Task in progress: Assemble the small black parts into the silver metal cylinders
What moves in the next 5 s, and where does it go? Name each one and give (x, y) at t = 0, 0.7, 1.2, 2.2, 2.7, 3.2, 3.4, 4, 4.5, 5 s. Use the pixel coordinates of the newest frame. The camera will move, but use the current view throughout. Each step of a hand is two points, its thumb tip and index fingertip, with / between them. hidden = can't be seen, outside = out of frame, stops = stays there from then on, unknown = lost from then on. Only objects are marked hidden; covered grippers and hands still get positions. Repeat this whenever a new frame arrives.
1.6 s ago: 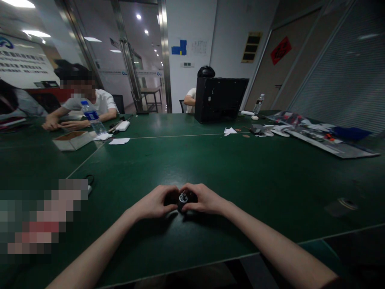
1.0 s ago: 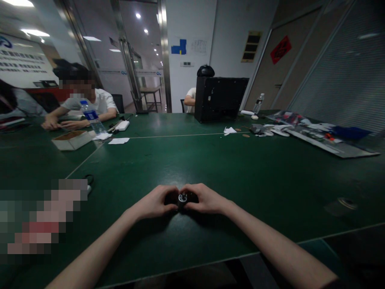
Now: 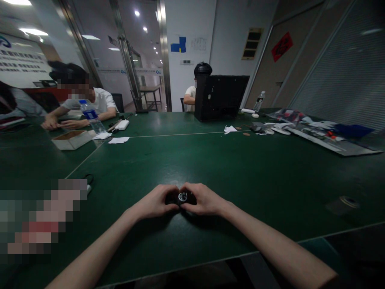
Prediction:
short silver metal cylinder: (183, 199) (182, 199) (184, 191) (181, 193) (180, 192) stops
left hand: (179, 208)/(181, 199) (178, 206)/(181, 195) (176, 205)/(182, 188) (178, 202)/(184, 185) (178, 199)/(183, 182) (178, 200)/(182, 184) (178, 200)/(182, 183) stops
right hand: (184, 207)/(180, 195) (186, 206)/(179, 197) (185, 199)/(182, 191) (180, 196)/(182, 191) (181, 198)/(179, 191) (179, 199)/(180, 190) (180, 194)/(180, 190) (184, 185)/(181, 190) (184, 186)/(180, 191) (187, 183)/(184, 185)

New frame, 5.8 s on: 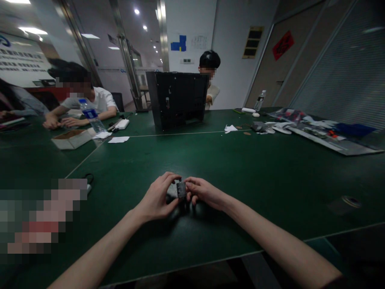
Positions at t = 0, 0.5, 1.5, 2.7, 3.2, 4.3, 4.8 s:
short silver metal cylinder: (181, 189) (181, 189) (183, 192) (182, 195) (180, 196) (193, 179) (303, 179)
left hand: (178, 198)/(184, 181) (179, 198)/(184, 182) (181, 201)/(186, 188) (182, 200)/(184, 192) (180, 199)/(181, 191) (169, 178)/(172, 182) (171, 180)/(175, 184)
right hand: (185, 185)/(182, 185) (184, 188)/(183, 194) (185, 198)/(182, 191) (184, 194)/(183, 192) (191, 200)/(187, 197) (195, 186)/(196, 177) (304, 184)/(300, 181)

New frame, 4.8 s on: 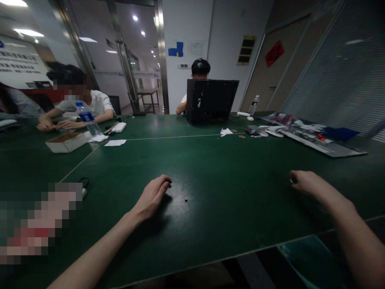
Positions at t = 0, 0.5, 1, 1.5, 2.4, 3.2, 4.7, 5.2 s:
small black part: (186, 200) (186, 200) (186, 200) (182, 199) (188, 190) hidden hidden hidden

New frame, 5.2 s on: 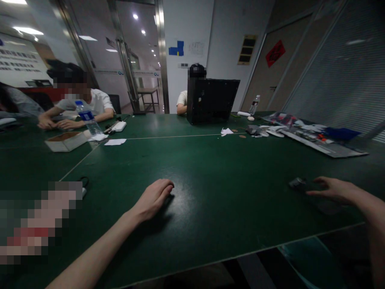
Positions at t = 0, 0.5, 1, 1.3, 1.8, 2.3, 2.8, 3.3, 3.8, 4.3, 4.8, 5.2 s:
tall silver metal cylinder: (331, 206) (275, 188) (187, 207) (188, 207) (184, 205) (179, 204) (179, 201) (179, 203) (179, 203) (178, 198) (180, 196) (181, 193)
small black part: hidden hidden hidden (188, 204) (184, 200) (179, 198) (176, 193) (177, 194) hidden hidden hidden hidden
left hand: (171, 186)/(174, 190) (171, 186)/(174, 189) (171, 186)/(174, 191) (172, 187)/(174, 190) (178, 197)/(178, 199) (182, 207)/(180, 202) (178, 203)/(179, 192) (178, 205)/(180, 194) (178, 201)/(180, 193) (177, 193)/(177, 184) (177, 191)/(178, 184) (180, 204)/(181, 183)
right hand: (309, 189)/(313, 186) (276, 186)/(270, 171) (186, 220)/(170, 195) (192, 223)/(178, 199) (186, 222)/(181, 207) (180, 222)/(178, 205) (182, 220)/(178, 202) (180, 224)/(179, 199) (179, 224)/(176, 200) (180, 208)/(177, 199) (179, 204)/(181, 193) (180, 199)/(177, 194)

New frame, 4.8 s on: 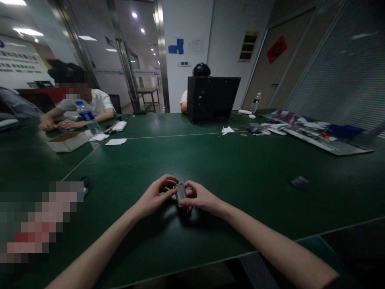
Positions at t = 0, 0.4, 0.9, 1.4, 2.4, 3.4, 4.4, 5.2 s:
left hand: (177, 190)/(179, 184) (180, 204)/(181, 182) (180, 200)/(180, 182) (179, 204)/(180, 182) (180, 207)/(181, 185) (182, 207)/(182, 185) (180, 206)/(182, 185) (182, 210)/(183, 186)
right hand: (180, 203)/(182, 193) (180, 199)/(178, 193) (184, 185)/(179, 193) (182, 189)/(182, 190) (184, 185)/(179, 195) (182, 189)/(179, 193) (180, 197)/(176, 193) (180, 200)/(177, 192)

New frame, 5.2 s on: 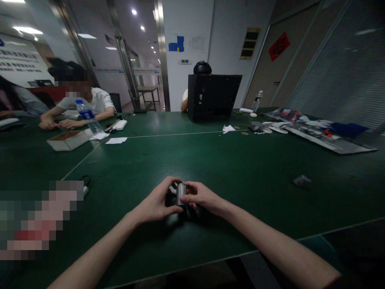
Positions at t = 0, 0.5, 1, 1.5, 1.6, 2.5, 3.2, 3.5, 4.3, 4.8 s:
small black part: hidden hidden hidden hidden hidden hidden (181, 193) (181, 192) (191, 196) (190, 197)
left hand: (182, 209)/(184, 185) (180, 206)/(184, 185) (179, 191)/(182, 186) (180, 192)/(183, 186) (181, 195)/(183, 185) (181, 205)/(184, 188) (181, 206)/(184, 191) (182, 204)/(184, 195) (183, 205)/(184, 194) (179, 206)/(179, 196)
right hand: (181, 199)/(178, 191) (181, 203)/(179, 189) (185, 185)/(185, 194) (183, 191)/(180, 189) (183, 194)/(180, 187) (181, 205)/(176, 195) (184, 199)/(182, 186) (182, 194)/(181, 193) (194, 200)/(190, 198) (192, 201)/(189, 191)

